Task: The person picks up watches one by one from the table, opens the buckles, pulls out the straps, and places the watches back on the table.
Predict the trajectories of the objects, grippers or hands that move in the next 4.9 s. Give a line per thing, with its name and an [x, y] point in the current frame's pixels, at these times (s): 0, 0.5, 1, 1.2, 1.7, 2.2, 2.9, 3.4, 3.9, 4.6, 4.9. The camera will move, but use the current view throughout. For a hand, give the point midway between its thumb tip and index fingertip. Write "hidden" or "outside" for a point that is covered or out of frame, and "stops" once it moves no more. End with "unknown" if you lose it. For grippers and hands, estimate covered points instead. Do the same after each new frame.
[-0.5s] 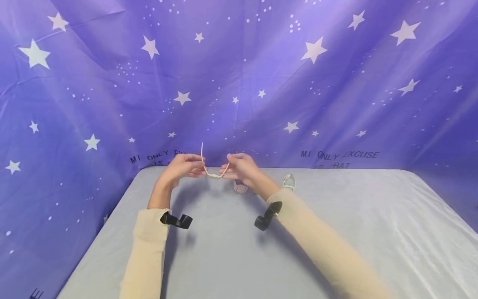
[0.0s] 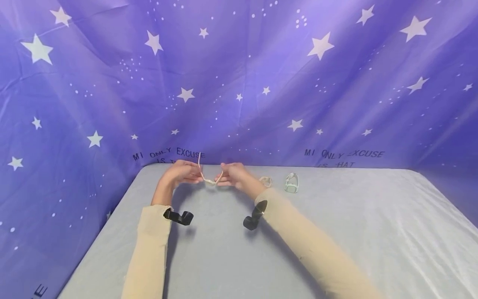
left hand: [204, 170] [200, 177] [200, 177] [202, 178] [202, 178] [202, 178] [202, 179] [201, 176] [206, 161] [239, 165] [242, 174]
right hand: [223, 167] [218, 175] [215, 179] [215, 179] [215, 178] [215, 179] [216, 179] [217, 178] [218, 169] [243, 168] [247, 175]

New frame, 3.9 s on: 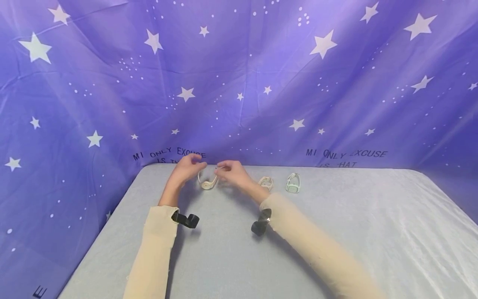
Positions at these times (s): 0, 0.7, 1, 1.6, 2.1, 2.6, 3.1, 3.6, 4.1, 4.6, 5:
left hand: [206, 161] [240, 165] [243, 174] [242, 180] [242, 181] [243, 183] [242, 185] stops
right hand: [219, 169] [244, 168] [248, 176] [252, 180] [252, 184] stops

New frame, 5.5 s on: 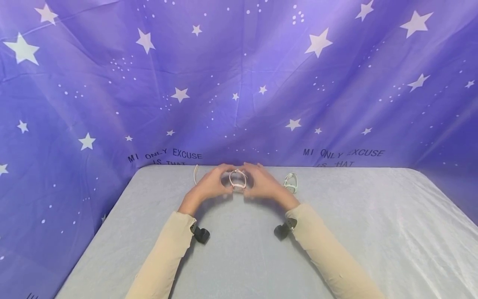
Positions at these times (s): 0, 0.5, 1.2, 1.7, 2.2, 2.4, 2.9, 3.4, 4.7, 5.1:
pink watch: [238, 183] [239, 166] [248, 162] [252, 173] [254, 173] [254, 171] [252, 172] [251, 174] [253, 178] [256, 181]
left hand: [237, 180] [238, 161] [245, 158] [249, 169] [250, 164] [249, 163] [247, 162] [248, 162] [252, 165] [253, 168]
right hand: [244, 182] [246, 163] [258, 161] [260, 173] [261, 167] [260, 167] [261, 167] [260, 166] [256, 170] [254, 170]

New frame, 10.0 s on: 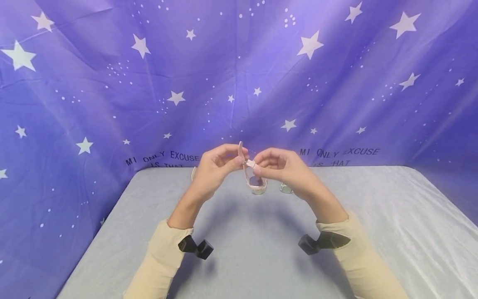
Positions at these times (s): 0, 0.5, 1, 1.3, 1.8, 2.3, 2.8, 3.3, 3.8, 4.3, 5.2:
left hand: [247, 156] [254, 165] [252, 164] [253, 161] [255, 164] [255, 162] [257, 163] [254, 165] [254, 167] [254, 165] [251, 163]

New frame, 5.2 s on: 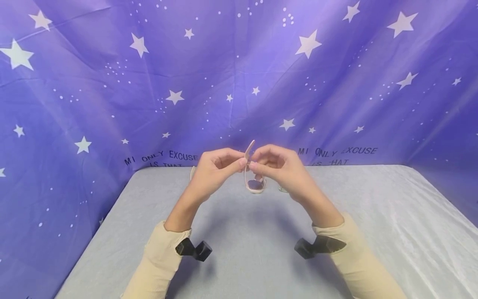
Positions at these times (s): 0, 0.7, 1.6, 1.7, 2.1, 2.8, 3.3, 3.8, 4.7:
pink watch: [255, 182] [251, 186] [248, 189] [248, 189] [247, 187] [252, 185] [254, 184] [254, 183] [252, 180]

